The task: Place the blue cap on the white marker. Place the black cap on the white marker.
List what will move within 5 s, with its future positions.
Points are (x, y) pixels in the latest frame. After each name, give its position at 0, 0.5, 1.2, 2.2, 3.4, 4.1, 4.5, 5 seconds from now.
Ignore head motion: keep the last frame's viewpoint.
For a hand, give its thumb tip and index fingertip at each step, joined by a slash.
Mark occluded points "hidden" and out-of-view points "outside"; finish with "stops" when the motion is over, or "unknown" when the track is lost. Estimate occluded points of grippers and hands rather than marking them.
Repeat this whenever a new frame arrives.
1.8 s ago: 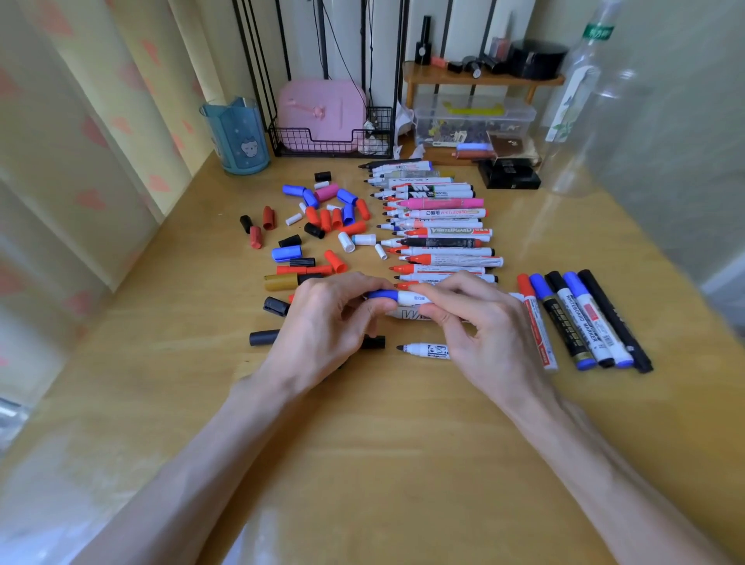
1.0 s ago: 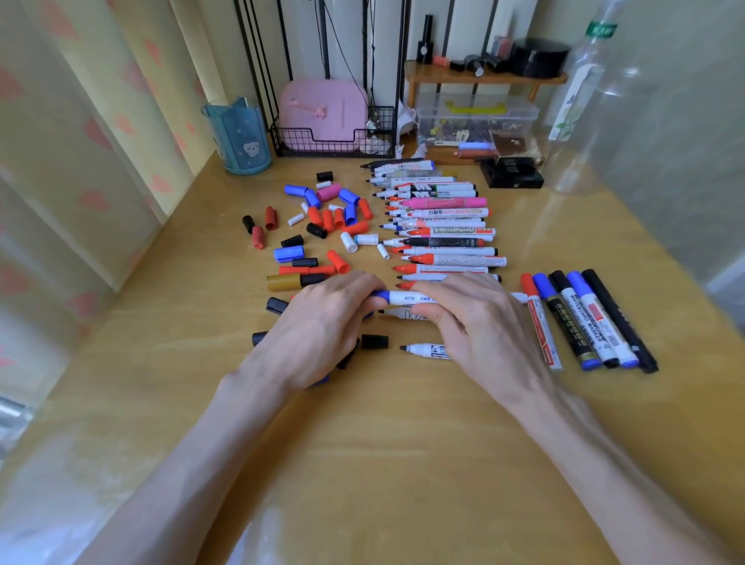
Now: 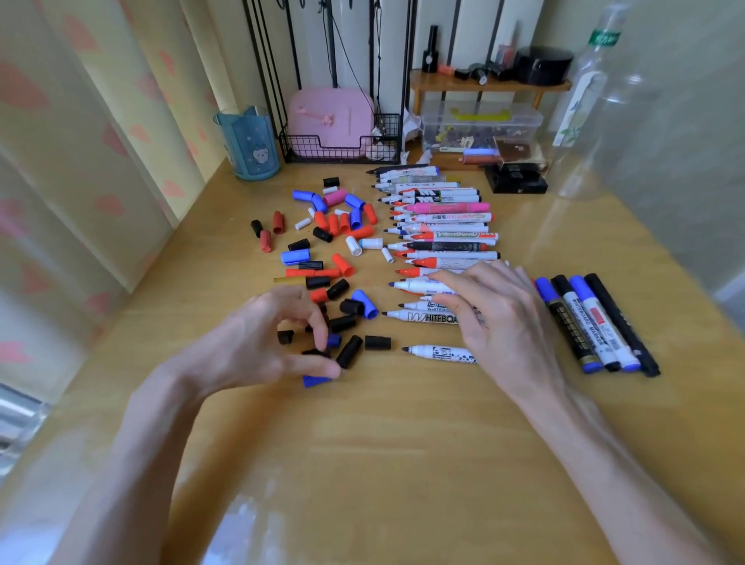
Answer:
white marker with blue tip: (433, 287) (410, 309) (411, 309) (418, 302) (548, 294) (557, 327) stops
blue cap: (315, 380) (348, 306) (366, 310) (384, 300) (531, 268) (537, 280) (533, 279) (528, 279)
left hand: (339, 371)/(323, 345) (348, 313)/(346, 317) (383, 318)/(370, 312) (377, 294)/(369, 302) (470, 302)/(469, 278) (412, 303)/(418, 286) (366, 306)/(375, 291) (350, 305)/(356, 291)
right hand: (448, 292)/(442, 274) (420, 311)/(413, 292) (415, 313)/(411, 293) (427, 304)/(423, 290) (540, 294)/(548, 284) (543, 303)/(554, 304) (493, 302)/(500, 301) (443, 342)/(449, 330)

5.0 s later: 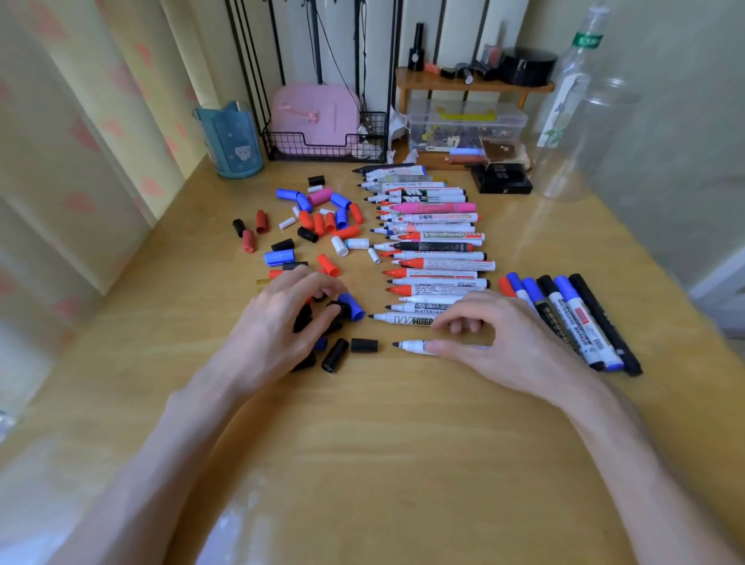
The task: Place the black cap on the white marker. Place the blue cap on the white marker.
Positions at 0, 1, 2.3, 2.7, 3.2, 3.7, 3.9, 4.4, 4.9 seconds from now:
white marker with WHITEBOARD lettering: (413, 318) (433, 291) (426, 298) (420, 307) (411, 309) (434, 296) (432, 295) stops
black cap: hidden (322, 325) (360, 299) (363, 307) (356, 306) (314, 304) (279, 311) hidden hidden
black cap: (364, 345) (364, 345) (364, 345) (364, 345) (364, 345) (364, 345) (364, 345) (363, 348) (356, 300)
left hand: (335, 307)/(342, 293) (341, 319)/(332, 299) (360, 306)/(353, 290) (370, 314)/(365, 301) (382, 316)/(372, 303) (350, 316)/(345, 294) (328, 311)/(324, 294) (374, 348)/(364, 343) (359, 306)/(356, 293)
right hand: (431, 345)/(437, 332) (451, 301)/(457, 297) (452, 300)/(441, 289) (433, 309)/(424, 298) (425, 311)/(407, 300) (451, 301)/(440, 288) (449, 301)/(438, 288) (448, 299)/(437, 287) (450, 298)/(432, 287)

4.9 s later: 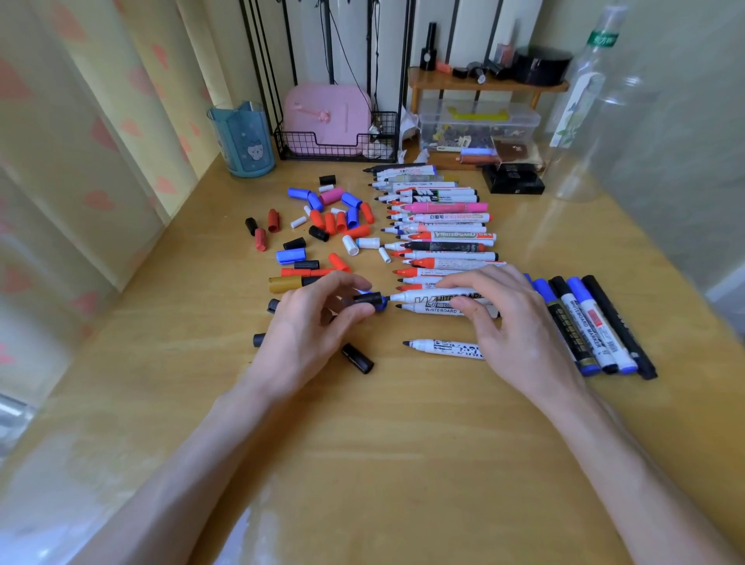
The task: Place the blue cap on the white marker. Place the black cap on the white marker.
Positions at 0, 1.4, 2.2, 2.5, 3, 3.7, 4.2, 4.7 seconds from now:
white marker with WHITEBOARD lettering: (438, 297) (449, 310) (570, 305) (563, 304) (564, 323) (564, 306) (561, 325) (561, 325)
black cap: (367, 299) (384, 290) (537, 278) (533, 282) (542, 278) stops
white marker with black patterned label: (448, 348) (448, 348) (448, 348) (448, 348) (448, 348) (448, 348) (441, 346) (428, 328)
left hand: (371, 305)/(368, 292) (386, 296)/(390, 282) (440, 305)/(443, 282) (416, 295)/(420, 270) (403, 296)/(410, 275) (402, 299)/(409, 278) (372, 286)/(382, 264) (292, 277)/(300, 260)
right hand: (461, 298)/(444, 287) (422, 312)/(435, 303) (560, 290)/(579, 281) (553, 292)/(564, 291) (539, 291)/(556, 283) (549, 289)/(558, 277) (460, 343)/(464, 334) (419, 340)/(427, 327)

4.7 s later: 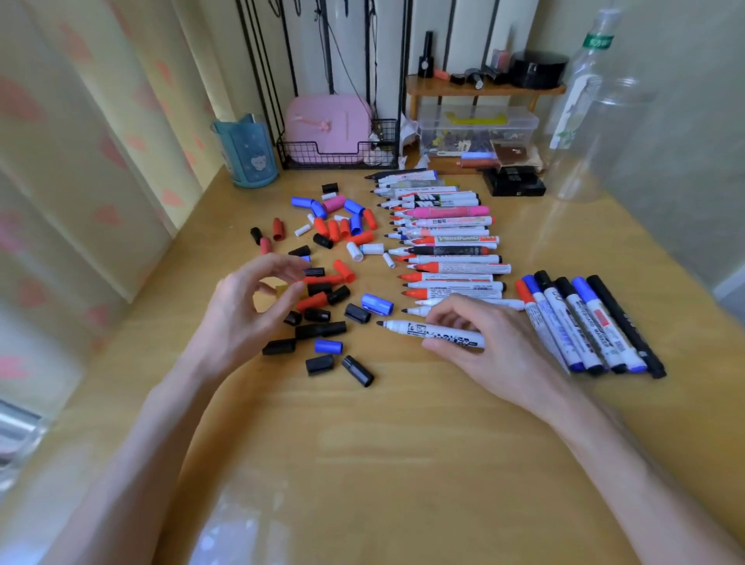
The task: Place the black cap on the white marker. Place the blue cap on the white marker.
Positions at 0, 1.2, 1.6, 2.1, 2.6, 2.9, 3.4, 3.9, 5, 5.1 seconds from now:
white marker with black patterned label: (434, 332) (430, 309) (430, 309) (428, 310) (427, 310) (421, 312) (417, 314) (415, 320) (422, 318) (423, 317)
black cap: hidden (287, 294) (285, 318) (290, 332) stops
black cap: (307, 332) (307, 332) (307, 332) (311, 332) (315, 304) (321, 302) (349, 315) (361, 319) (322, 320) (320, 320)
left hand: (299, 285)/(306, 267) (309, 307)/(293, 308) (299, 324)/(296, 314) (312, 335)/(305, 328) (311, 307)/(309, 304) (320, 313)/(321, 298) (346, 325)/(351, 306) (365, 319)/(366, 309) (328, 326)/(326, 313) (325, 324)/(325, 310)
right hand: (427, 344)/(434, 331) (420, 319)/(422, 308) (423, 321)/(424, 309) (421, 322)/(422, 310) (422, 321)/(423, 308) (423, 320)/(412, 304) (422, 322)/(410, 306) (417, 324)/(405, 304) (419, 323)/(411, 306) (420, 322)/(413, 305)

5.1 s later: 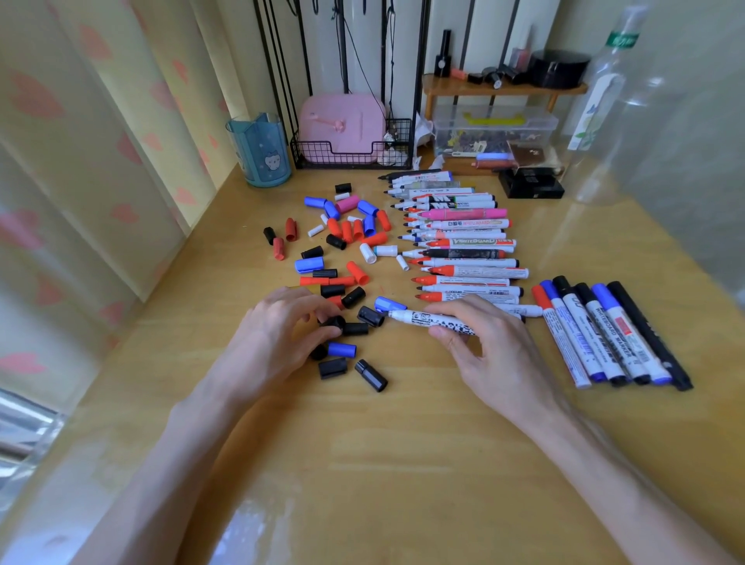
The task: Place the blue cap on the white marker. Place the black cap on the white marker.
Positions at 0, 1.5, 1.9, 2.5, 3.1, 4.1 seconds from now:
white marker with black patterned label: (435, 320) (466, 304) (457, 309) (453, 316) (458, 307) (457, 305)
blue cap with clip: (309, 264) (309, 264) (309, 264) (309, 264) hidden (380, 306)
left hand: (338, 327)/(338, 313) (395, 317)/(389, 300) (398, 312)/(393, 297) (402, 319)/(400, 305) (353, 282)/(364, 274) (368, 319)/(366, 306)
right hand: (435, 327)/(428, 309) (466, 314)/(461, 296) (455, 316)/(446, 298) (450, 321)/(438, 303) (461, 313)/(454, 295) (459, 310)/(449, 292)

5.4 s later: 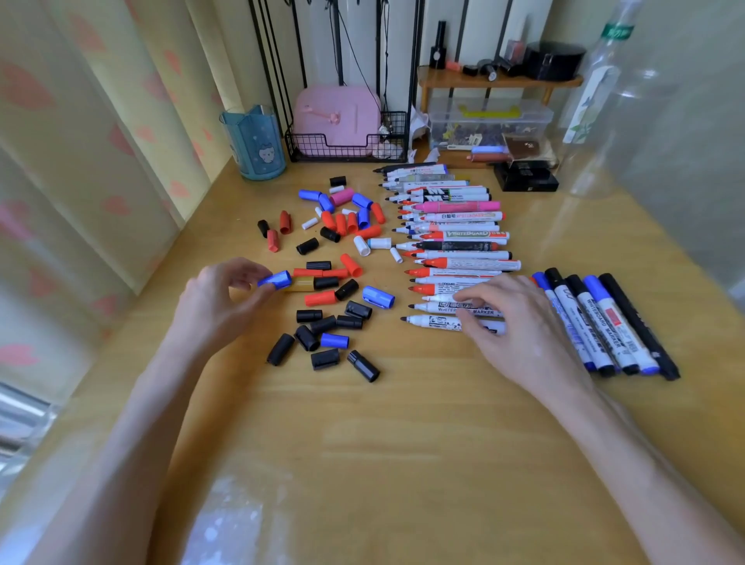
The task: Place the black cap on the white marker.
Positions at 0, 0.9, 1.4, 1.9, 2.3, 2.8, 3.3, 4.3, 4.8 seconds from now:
black cap: (306, 338) (306, 338) (306, 338) (306, 337) (309, 332) (360, 312) (367, 316) (428, 285) (579, 274)
white marker with small black text: (455, 309) (459, 312) (462, 311) (447, 293) (442, 294) (441, 301) (433, 309) (523, 300) (651, 301)
left hand: (274, 283)/(268, 280) (291, 289)/(292, 289) (303, 336)/(310, 327) (306, 352)/(301, 328) (312, 345)/(310, 327) (363, 327)/(359, 314) (367, 328)/(364, 313) (404, 307)/(405, 277) (440, 309)/(443, 294)
right hand: (464, 313)/(459, 302) (472, 312)/(469, 310) (474, 312)/(476, 308) (468, 296)/(457, 288) (464, 299)/(453, 291) (458, 300)/(441, 294) (447, 307)/(432, 303) (461, 298)/(466, 286) (593, 285)/(600, 280)

